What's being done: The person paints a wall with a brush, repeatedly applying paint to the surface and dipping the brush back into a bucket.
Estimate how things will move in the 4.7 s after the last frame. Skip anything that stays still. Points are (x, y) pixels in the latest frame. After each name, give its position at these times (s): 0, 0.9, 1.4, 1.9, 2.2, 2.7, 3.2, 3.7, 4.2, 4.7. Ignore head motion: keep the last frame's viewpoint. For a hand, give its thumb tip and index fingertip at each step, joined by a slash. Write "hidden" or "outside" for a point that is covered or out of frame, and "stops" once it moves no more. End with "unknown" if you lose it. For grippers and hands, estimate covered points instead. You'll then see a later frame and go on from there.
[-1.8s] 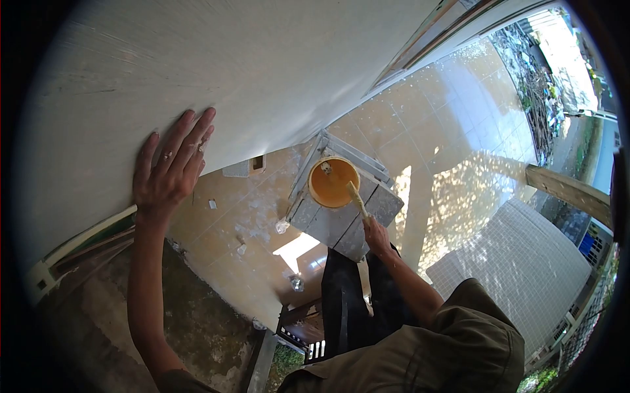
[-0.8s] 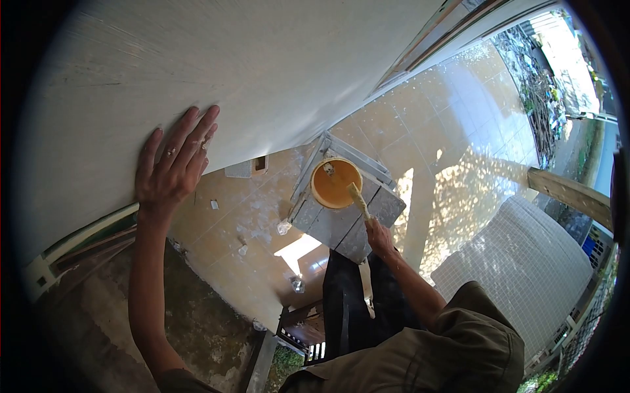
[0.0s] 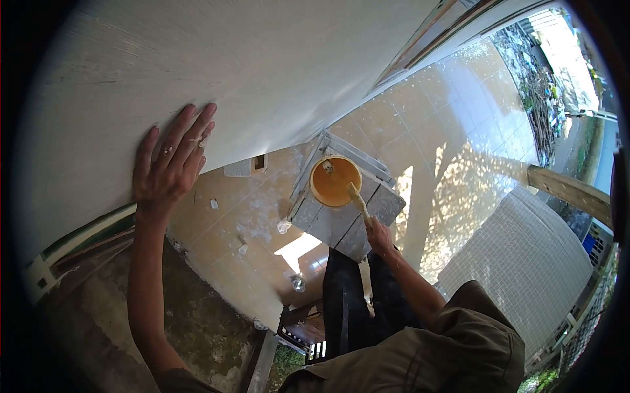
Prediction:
wide paintbrush: (359, 202) (358, 197) (359, 199) (361, 200) (357, 199) (358, 187) hidden hidden hidden hidden
left hand: (195, 143)/(211, 125) (281, 168)/(284, 158) (317, 196)/(314, 194) (320, 199)/(313, 199) (286, 212)/(276, 203) unknown
right hand: (367, 223)/(369, 222) (366, 218)/(369, 218) (367, 220)/(370, 217) (369, 222)/(371, 220) (370, 219)/(372, 218) (384, 231)/(383, 216) unknown

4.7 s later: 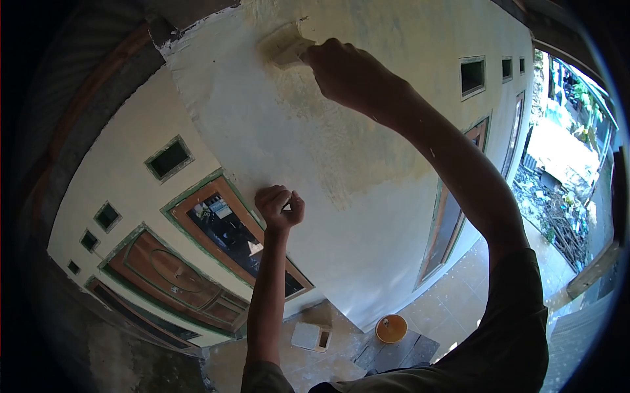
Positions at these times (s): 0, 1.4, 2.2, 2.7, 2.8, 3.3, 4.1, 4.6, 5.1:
wide paintbrush: (291, 50) hidden (356, 188) (346, 124) (339, 103) (330, 40) (378, 200) (352, 67) (324, 50)
right hand: (324, 67)/(313, 56) outside (380, 203)/(375, 196) (363, 116)/(359, 106) (356, 94)/(352, 82) (355, 71)/(346, 57) (396, 208)/(392, 201) (375, 87)/(371, 75) (353, 52)/(351, 43)

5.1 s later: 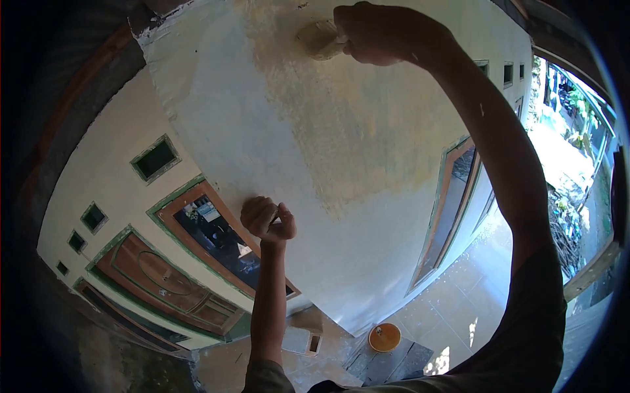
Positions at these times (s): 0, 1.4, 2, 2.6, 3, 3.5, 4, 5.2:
wide paintbrush: (325, 40) (344, 20) (369, 178) (352, 109) (347, 80) (318, 21) (345, 89) (344, 8)
right hand: (359, 44)/(356, 34) (368, 45)/(365, 38) (393, 196)/(384, 185) (385, 115)/(375, 101) (371, 93)/(370, 84) (346, 42)/(348, 35) (373, 125)/(362, 104) (374, 41)/(366, 23)

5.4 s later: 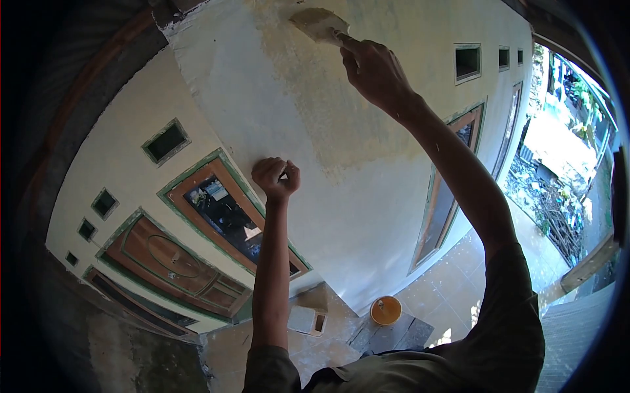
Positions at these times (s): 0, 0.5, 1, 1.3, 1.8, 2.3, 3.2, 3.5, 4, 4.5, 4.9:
wide paintbrush: (325, 28) (349, 155) (314, 95) (318, 102) (325, 113) (343, 81) (322, 54) (325, 65) (368, 165) (359, 106) (348, 55)
right hand: (346, 53)/(339, 39) (370, 176)/(362, 162) (341, 87)/(331, 79) outside (355, 141)/(343, 124) (367, 107)/(365, 97) (344, 63)/(355, 59) (348, 70)/(356, 59) (386, 153)/(380, 149) outside (366, 79)/(365, 71)

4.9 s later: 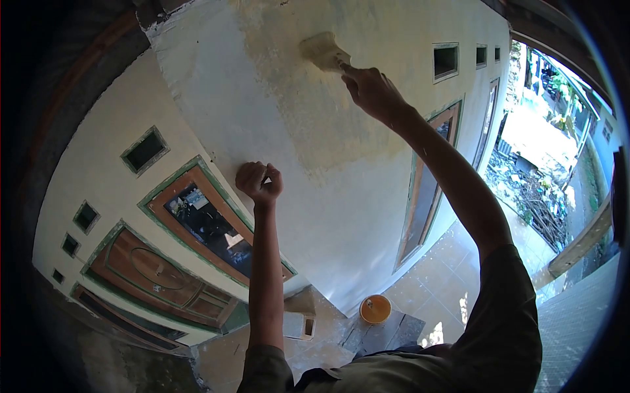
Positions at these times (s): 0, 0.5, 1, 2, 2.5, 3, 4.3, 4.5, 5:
wide paintbrush: (330, 56) (348, 157) (369, 217) (388, 286) (383, 307) (384, 307) (355, 320) stops
small paint-covered stirring stick: (369, 303) (369, 303) (369, 303) (369, 303) (369, 303) (369, 303) (373, 307) (380, 310) (373, 309)
left hand: (266, 164)/(262, 181) (267, 164)/(263, 181) (267, 164)/(263, 181) (321, 225)/(318, 229) (334, 277)/(338, 271) (371, 316)/(370, 315) (364, 326)/(366, 325) stops
right hand: (348, 80)/(346, 71) (368, 159)/(362, 150) (328, 4)/outside (394, 296)/(398, 291) (391, 314)/(393, 315) (386, 311)/(389, 312) (371, 309)/(376, 305) (376, 312)/(381, 309) (375, 313)/(377, 310)

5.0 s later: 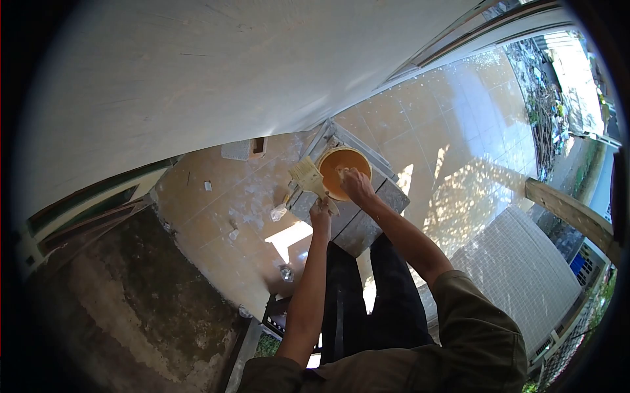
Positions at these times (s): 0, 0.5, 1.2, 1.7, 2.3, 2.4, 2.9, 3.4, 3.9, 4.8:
wide paintbrush: (312, 181) (312, 180) (313, 180) (312, 180) (313, 180) (313, 179) (313, 181) (316, 192) (350, 187) (351, 179)
small paint-covered stirring stick: (342, 172) (350, 165) (354, 166) (357, 176) (349, 168) (355, 177) (350, 174) (334, 157) stops
left hand: (325, 197)/(328, 192) (326, 197)/(329, 193) (326, 199)/(327, 193) (325, 197)/(328, 194) (326, 198)/(328, 193) (327, 198)/(328, 193) (326, 199)/(328, 193) (330, 211)/(332, 204) (364, 225)/(363, 219) (331, 196)/(326, 186)
right hand: (344, 180)/(348, 175) (352, 173)/(353, 171) (355, 176)/(355, 174) (358, 187)/(359, 182) (352, 175)/(353, 174) (356, 182)/(357, 180) (353, 186)/(355, 173) (349, 182)/(353, 178) (355, 204)/(361, 203) (348, 185)/(348, 190)

